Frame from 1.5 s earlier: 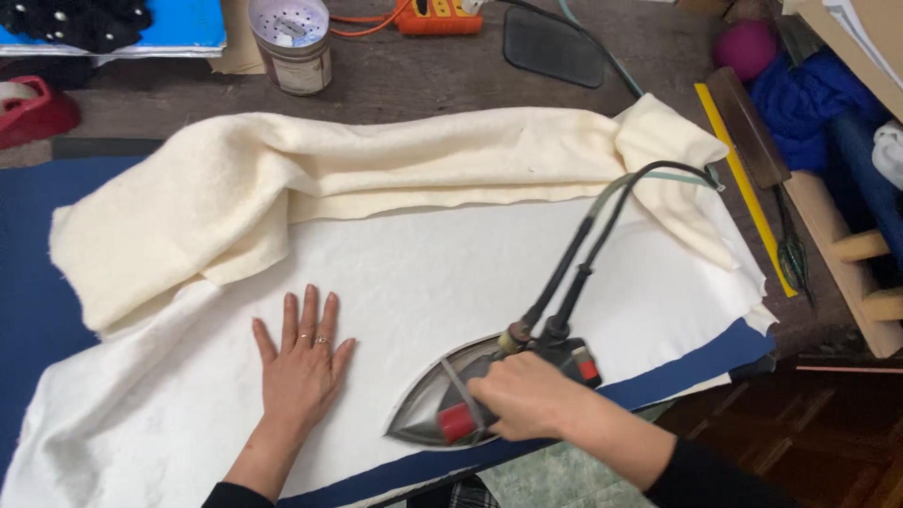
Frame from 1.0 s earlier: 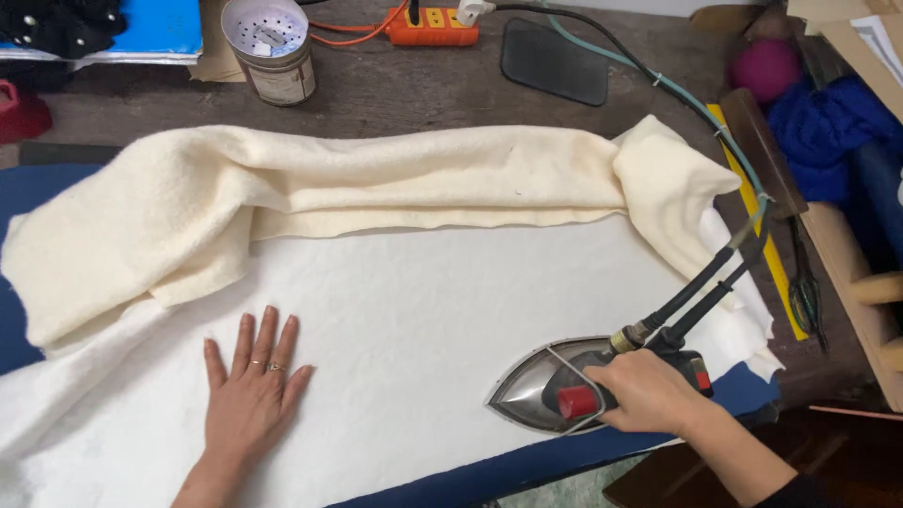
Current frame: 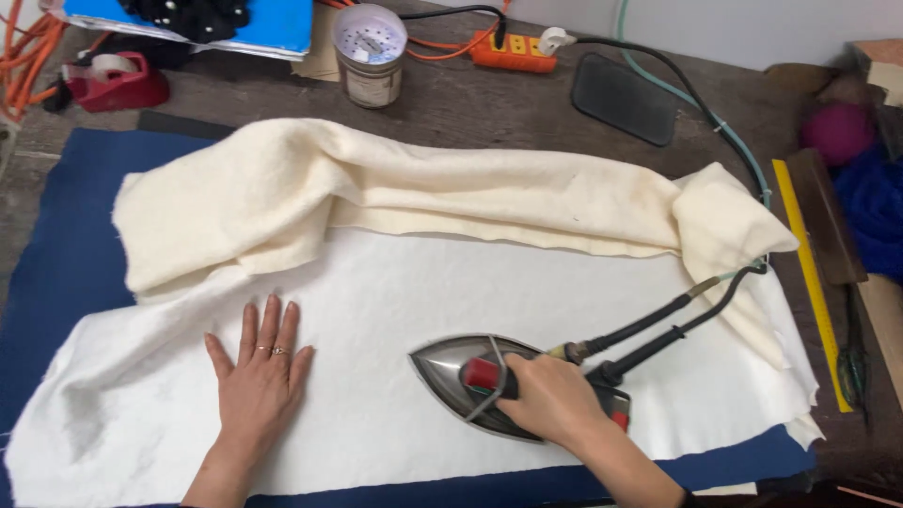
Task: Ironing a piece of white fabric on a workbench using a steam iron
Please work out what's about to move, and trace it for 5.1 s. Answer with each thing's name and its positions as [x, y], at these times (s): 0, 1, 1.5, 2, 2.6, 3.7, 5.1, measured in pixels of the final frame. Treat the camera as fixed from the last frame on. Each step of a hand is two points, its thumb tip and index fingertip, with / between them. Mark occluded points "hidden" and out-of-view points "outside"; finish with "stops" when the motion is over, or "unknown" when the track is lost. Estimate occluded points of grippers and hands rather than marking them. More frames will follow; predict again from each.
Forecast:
steam iron: [511, 388] [393, 355] [370, 439] [372, 446] [373, 452] [421, 449] [508, 448]
left hand: [311, 353]/[293, 304] [267, 344]/[254, 306] [246, 379]/[235, 336] [245, 394]/[217, 350] [250, 391]/[223, 352] [246, 398]/[218, 353] [373, 404]/[357, 350]
right hand: [502, 400]/[513, 384] [378, 376]/[391, 347] [358, 484]/[373, 442] [371, 484]/[376, 456] [372, 485]/[369, 451] [421, 479]/[424, 458] [501, 486]/[506, 460]

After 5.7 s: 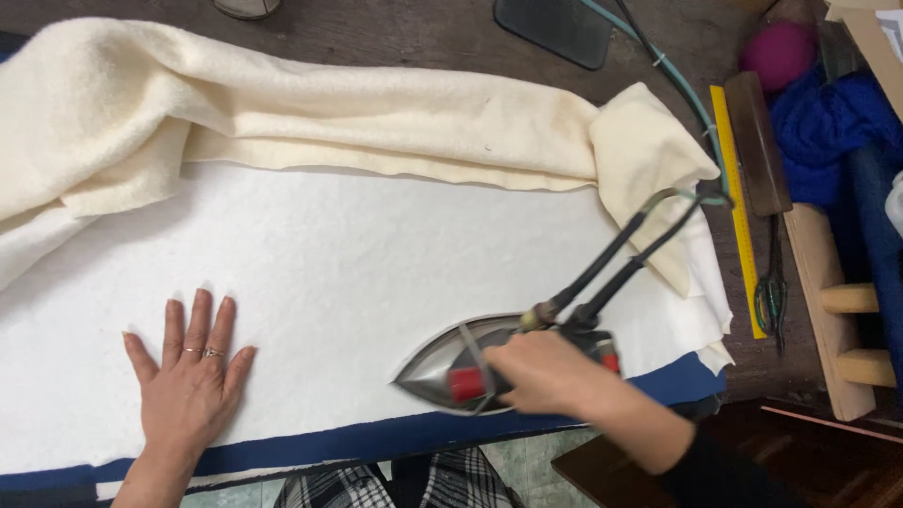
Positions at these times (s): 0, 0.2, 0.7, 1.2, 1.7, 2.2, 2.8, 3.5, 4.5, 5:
steam iron: [501, 367] [574, 347] [597, 348] [641, 355] [559, 345] [374, 291] [249, 237] [587, 274] [652, 330] [651, 341]
left hand: [251, 355]/[230, 300] [252, 356]/[231, 299] [252, 354]/[231, 298] [252, 353]/[232, 298] [235, 338]/[203, 286] [201, 329]/[166, 279] [180, 318]/[146, 277] [296, 241]/[265, 195] [301, 245]/[271, 200] [401, 330]/[388, 278]
right hand: [502, 394]/[498, 382] [578, 374]/[579, 366] [610, 370]/[610, 361] [648, 375]/[653, 369] [561, 357]/[558, 341] [344, 286]/[366, 275] [224, 240]/[246, 218] [593, 268]/[591, 258] [654, 349]/[668, 337] [661, 359]/[660, 344]

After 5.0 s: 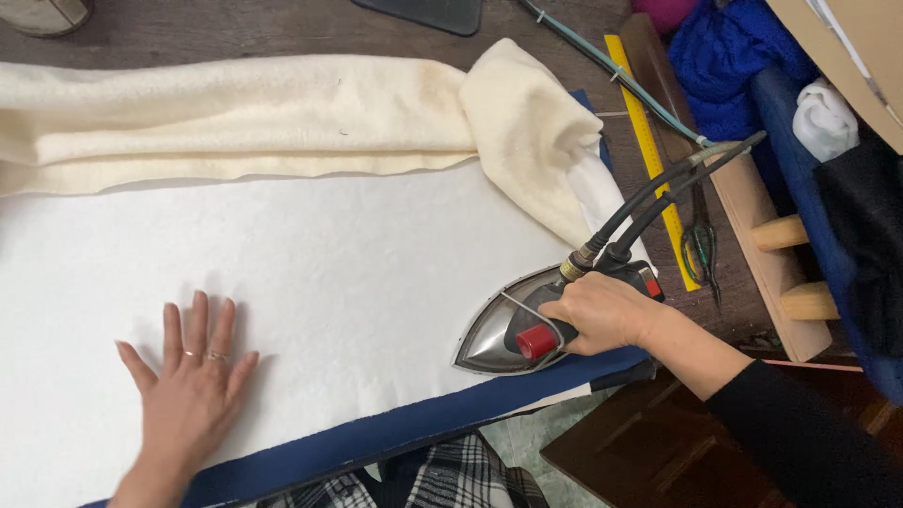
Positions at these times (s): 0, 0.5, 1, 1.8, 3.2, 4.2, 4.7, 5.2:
steam iron: [553, 322] [553, 324] [549, 325] [411, 367] [388, 375] [472, 315] outside outside
left hand: [253, 359]/[228, 303] [194, 381]/[143, 336] [192, 383]/[141, 338] [192, 387]/[142, 343] [40, 444]/outside [125, 398]/[52, 381] [185, 354]/[136, 331] [209, 382]/[175, 359]
right hand: [566, 340]/[563, 323] [565, 342]/[565, 325] [564, 347]/[564, 328] [413, 394]/[416, 371] [374, 403]/[389, 375] [486, 330]/[488, 312] outside outside

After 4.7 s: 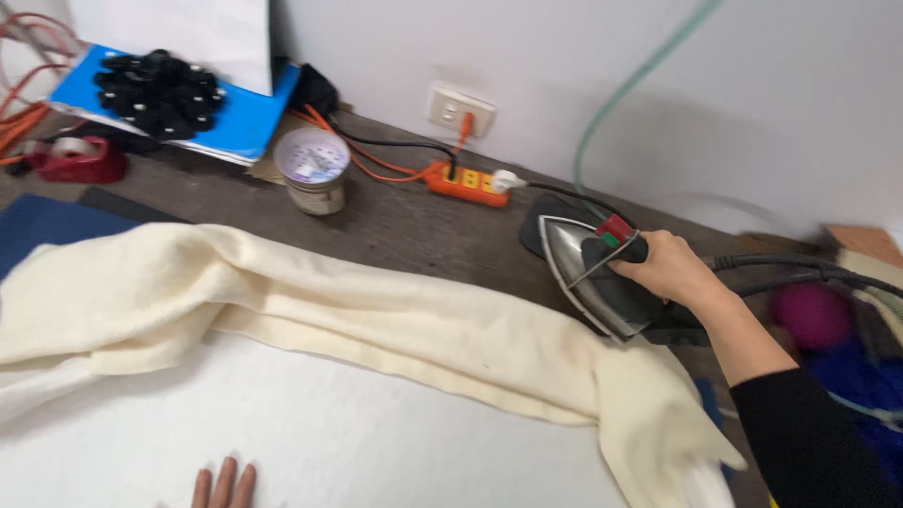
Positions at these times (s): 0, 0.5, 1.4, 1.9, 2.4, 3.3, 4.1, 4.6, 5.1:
steam iron: [615, 279] [579, 251] [587, 249] stops
cream and white fabric: [332, 381] [332, 381] [332, 381] [332, 381] [332, 381] [471, 405] [345, 411] [319, 420] [312, 402]
left hand: [269, 503]/[244, 460] outside/[249, 485] outside/[247, 474] [264, 455]/[277, 414] [430, 386]/[446, 360] [538, 389]/[558, 376] [278, 396]/[297, 405] outside [349, 421]/[344, 401]
right hand: [609, 262]/[625, 247] [576, 236]/[587, 238] [523, 461]/[519, 435] [575, 488]/[577, 461] [611, 451]/[643, 416] outside [606, 478]/[607, 454] [471, 454]/[496, 373] [495, 460]/[497, 385]

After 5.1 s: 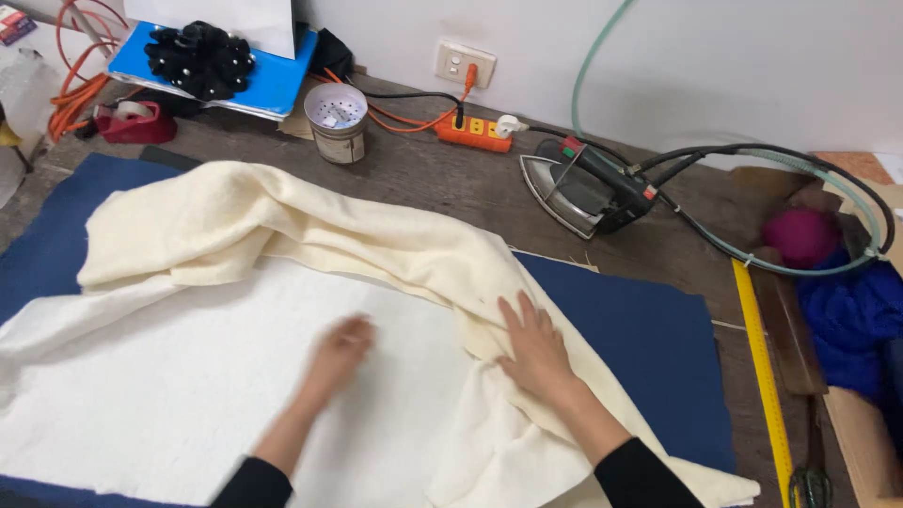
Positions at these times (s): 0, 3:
cream and white fabric: [339, 339] [409, 371]
left hand: [373, 337]/[368, 324] [363, 483]/[371, 473]
right hand: [502, 363]/[500, 301] outside/[595, 493]

